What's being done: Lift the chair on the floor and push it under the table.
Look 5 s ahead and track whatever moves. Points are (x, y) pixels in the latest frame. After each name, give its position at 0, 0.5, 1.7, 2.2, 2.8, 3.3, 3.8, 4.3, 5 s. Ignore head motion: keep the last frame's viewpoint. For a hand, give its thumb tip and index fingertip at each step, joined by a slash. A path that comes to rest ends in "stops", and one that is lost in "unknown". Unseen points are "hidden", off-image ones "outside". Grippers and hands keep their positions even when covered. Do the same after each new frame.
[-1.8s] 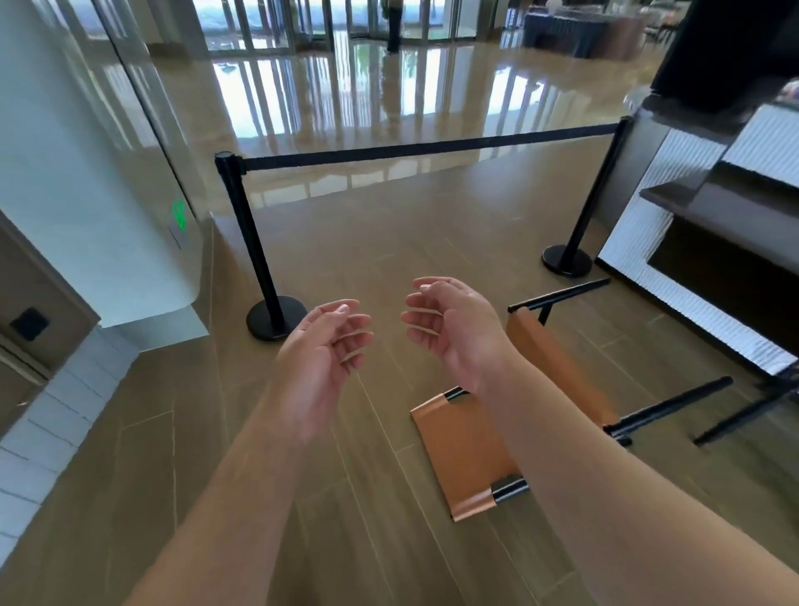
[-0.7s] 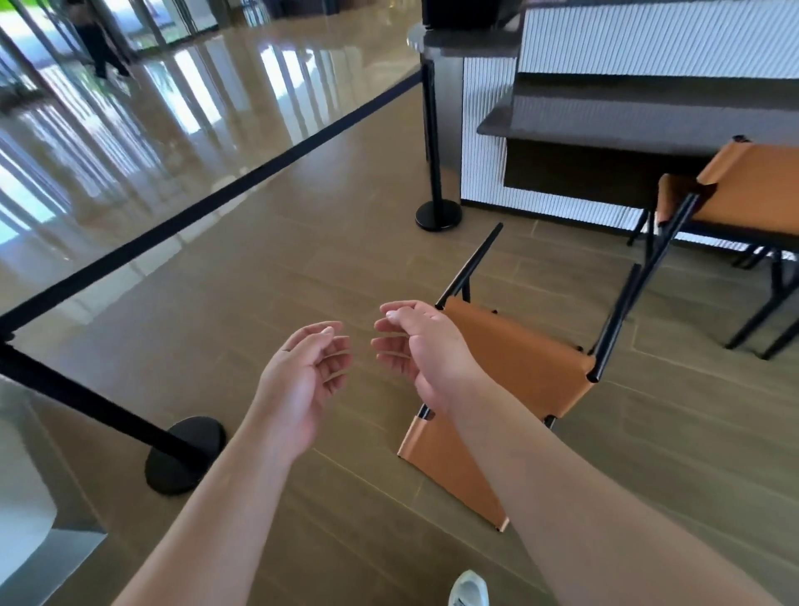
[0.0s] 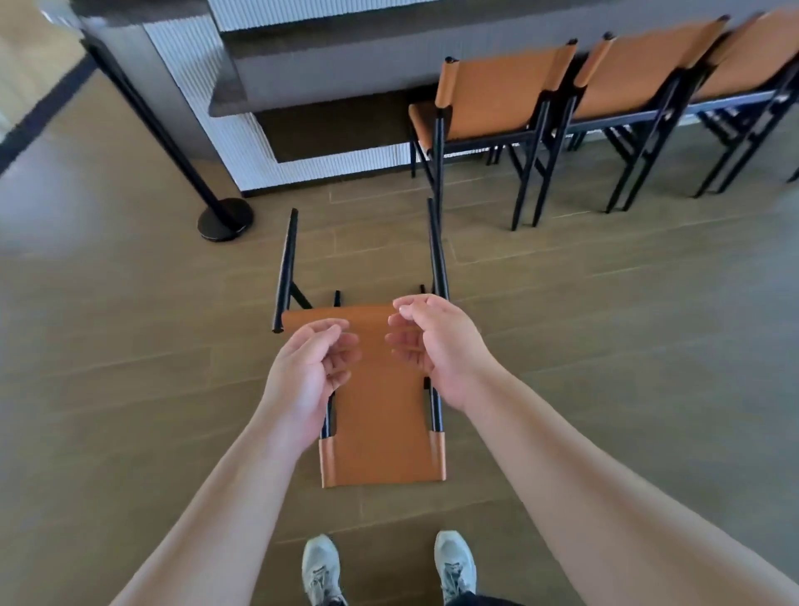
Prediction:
orange leather chair with black frame: (375, 362) (375, 362) (379, 391) (381, 384) (375, 356) (383, 310) (368, 246) (352, 195) (350, 172)
left hand: (333, 330)/(348, 324) (308, 355)/(319, 352) (346, 485)/(360, 457) (344, 480)/(362, 455) (332, 461)/(363, 433) (332, 404)/(375, 379) (313, 312)/(347, 296) (309, 240)/(309, 238) (305, 183)/(305, 179)
right hand: (404, 308)/(391, 306) (350, 366)/(343, 361) (423, 480)/(406, 453) (419, 477)/(404, 451) (437, 449)/(413, 423) (460, 384)/(424, 362) (443, 294)/(413, 283) (414, 224)/(410, 226) (397, 170)/(398, 175)

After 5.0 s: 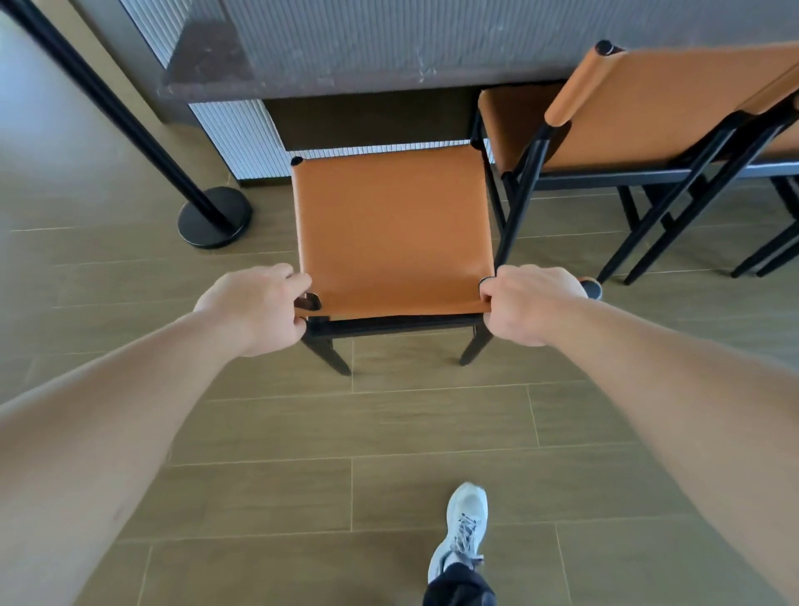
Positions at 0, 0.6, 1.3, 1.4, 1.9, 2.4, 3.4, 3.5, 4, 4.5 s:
orange leather chair with black frame: (393, 262) (401, 202) (390, 177) (390, 179) (375, 143) (375, 88) (364, 51) (357, 45) (333, 41) (351, 39)
left hand: (302, 314)/(303, 298) (311, 237)/(314, 217) (312, 229)/(292, 196) (314, 224)/(277, 214) (305, 152)/(264, 142) (298, 73)/(265, 53) (269, 33)/outside (269, 25)/outside (247, 17)/outside (271, 23)/outside
right hand: (491, 304)/(491, 310) (478, 230)/(480, 239) (483, 218)/(484, 204) (501, 220)/(497, 203) (490, 128)/(502, 117) (471, 69)/(494, 32) (462, 48)/(476, 21) (456, 48)/(472, 22) (428, 34)/(441, 9) (445, 17)/(461, 0)

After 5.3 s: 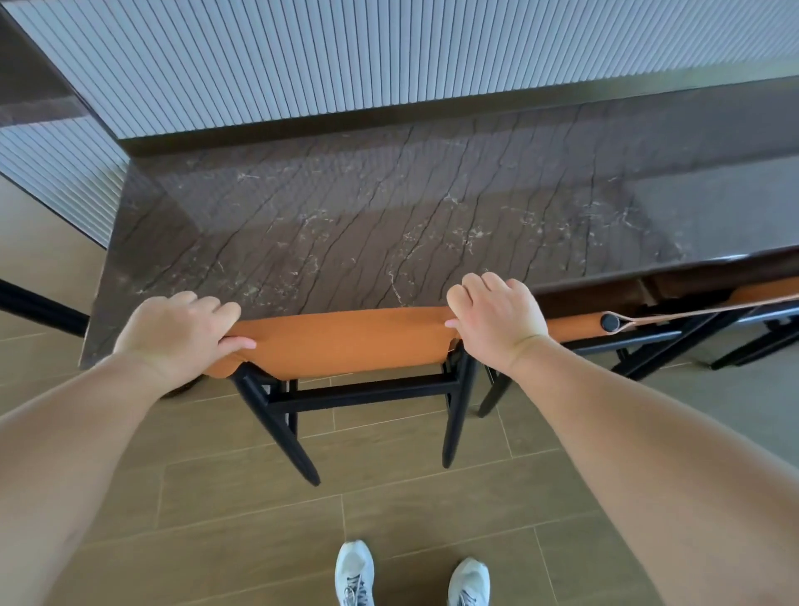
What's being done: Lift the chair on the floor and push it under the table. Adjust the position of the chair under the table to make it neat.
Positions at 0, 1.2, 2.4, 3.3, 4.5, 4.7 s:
orange leather chair with black frame: (350, 356) (353, 374) (370, 368) (366, 370) (455, 380) (455, 380)
left hand: (255, 337)/(207, 329) (247, 378)/(208, 389) (279, 381)/(249, 398) (281, 383)/(266, 373) (561, 315)/(563, 315) (559, 318)/(560, 315)
right hand: (456, 318)/(471, 303) (465, 354)/(456, 345) (490, 356)/(477, 350) (477, 381)/(462, 345) (650, 316)/(632, 293) (640, 317)/(624, 295)

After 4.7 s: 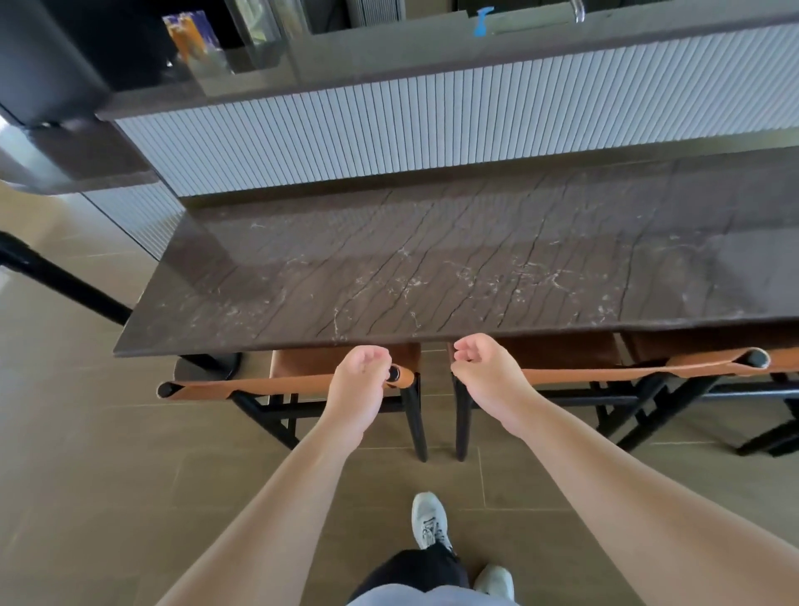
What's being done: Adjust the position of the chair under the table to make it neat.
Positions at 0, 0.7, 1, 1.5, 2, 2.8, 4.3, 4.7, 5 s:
orange leather chair with black frame: (306, 387) (311, 382) (314, 383) (317, 385) (315, 389) (322, 392) stops
left hand: (383, 354)/(390, 353) (402, 379)/(407, 365) (385, 380)/(393, 369) (389, 374)/(391, 369) (396, 374)/(397, 369) (464, 316)/(470, 320) (775, 346)/(784, 346) (750, 343)/(764, 342) (771, 326)/(785, 321)
right hand: (456, 362)/(453, 343) (473, 379)/(465, 366) (484, 380)/(465, 360) (484, 375)/(469, 365) (480, 378)/(465, 364) (501, 329)/(501, 323) outside outside outside

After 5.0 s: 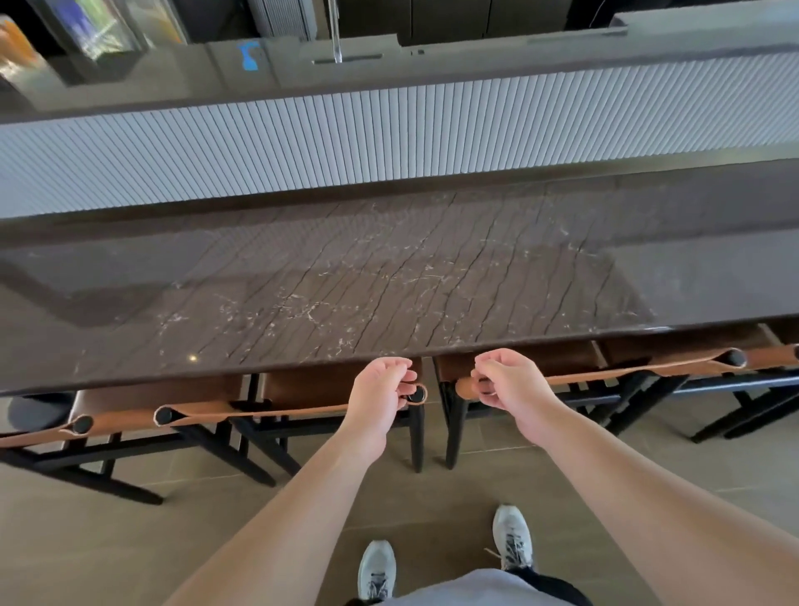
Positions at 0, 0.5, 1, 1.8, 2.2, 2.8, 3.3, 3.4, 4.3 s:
orange leather chair with black frame: (581, 377) (581, 377) (574, 385) (575, 388) (574, 388) (575, 389) (577, 388) (563, 390) (563, 390)
left hand: (399, 368)/(410, 363) (440, 382)/(430, 366) (424, 404)/(421, 383) (426, 395)/(416, 382) (426, 392)/(418, 377) (426, 394)/(419, 381) (445, 357)/(444, 351) (447, 342)/(451, 341) (542, 329)/(551, 327)
right hand: (479, 363)/(472, 363) (497, 395)/(489, 380) (500, 395)/(481, 379) (475, 391)/(476, 381) (465, 390)/(462, 376) (479, 397)/(471, 382) (466, 391)/(467, 375) (468, 371)/(470, 360) (619, 364)/(607, 356)

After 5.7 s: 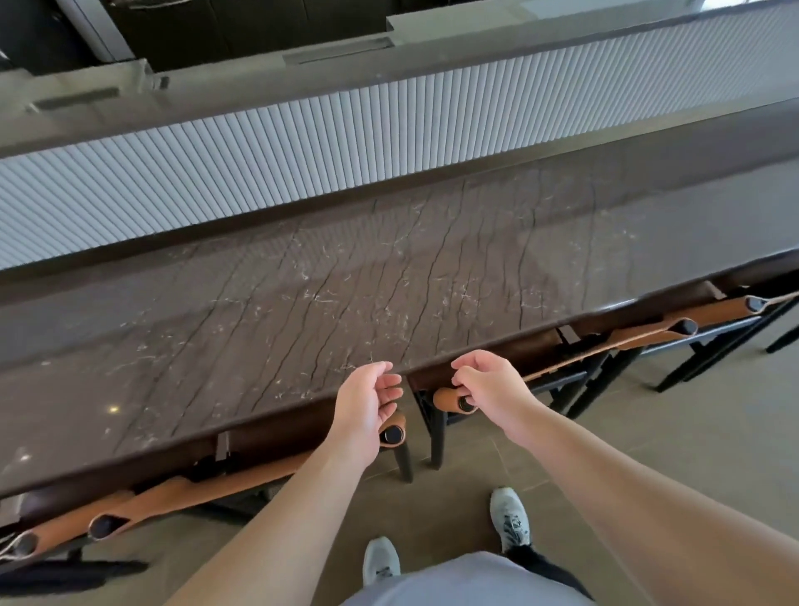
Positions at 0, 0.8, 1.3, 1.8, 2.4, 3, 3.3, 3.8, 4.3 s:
orange leather chair with black frame: (268, 472) (297, 455) (285, 459) (282, 461) (296, 461) (307, 459) stops
orange leather chair with black frame: (556, 369) (540, 373) (543, 375) (543, 387) (546, 382) (554, 387) stops
left hand: (382, 370)/(391, 366) (403, 432)/(397, 414) (400, 431)/(394, 424) (403, 429)/(397, 419) (404, 430)/(402, 408) (444, 356)/(444, 354) (487, 340)/(485, 338) (531, 392)/(533, 384) (594, 384)/(590, 378)
right hand: (461, 373)/(450, 368) (482, 408)/(459, 395) (470, 409)/(457, 394) (460, 420)/(442, 404) (468, 422)/(442, 403) (514, 353)/(504, 349) (561, 337)/(550, 335) (626, 380)/(612, 379) (688, 361)/(671, 359)

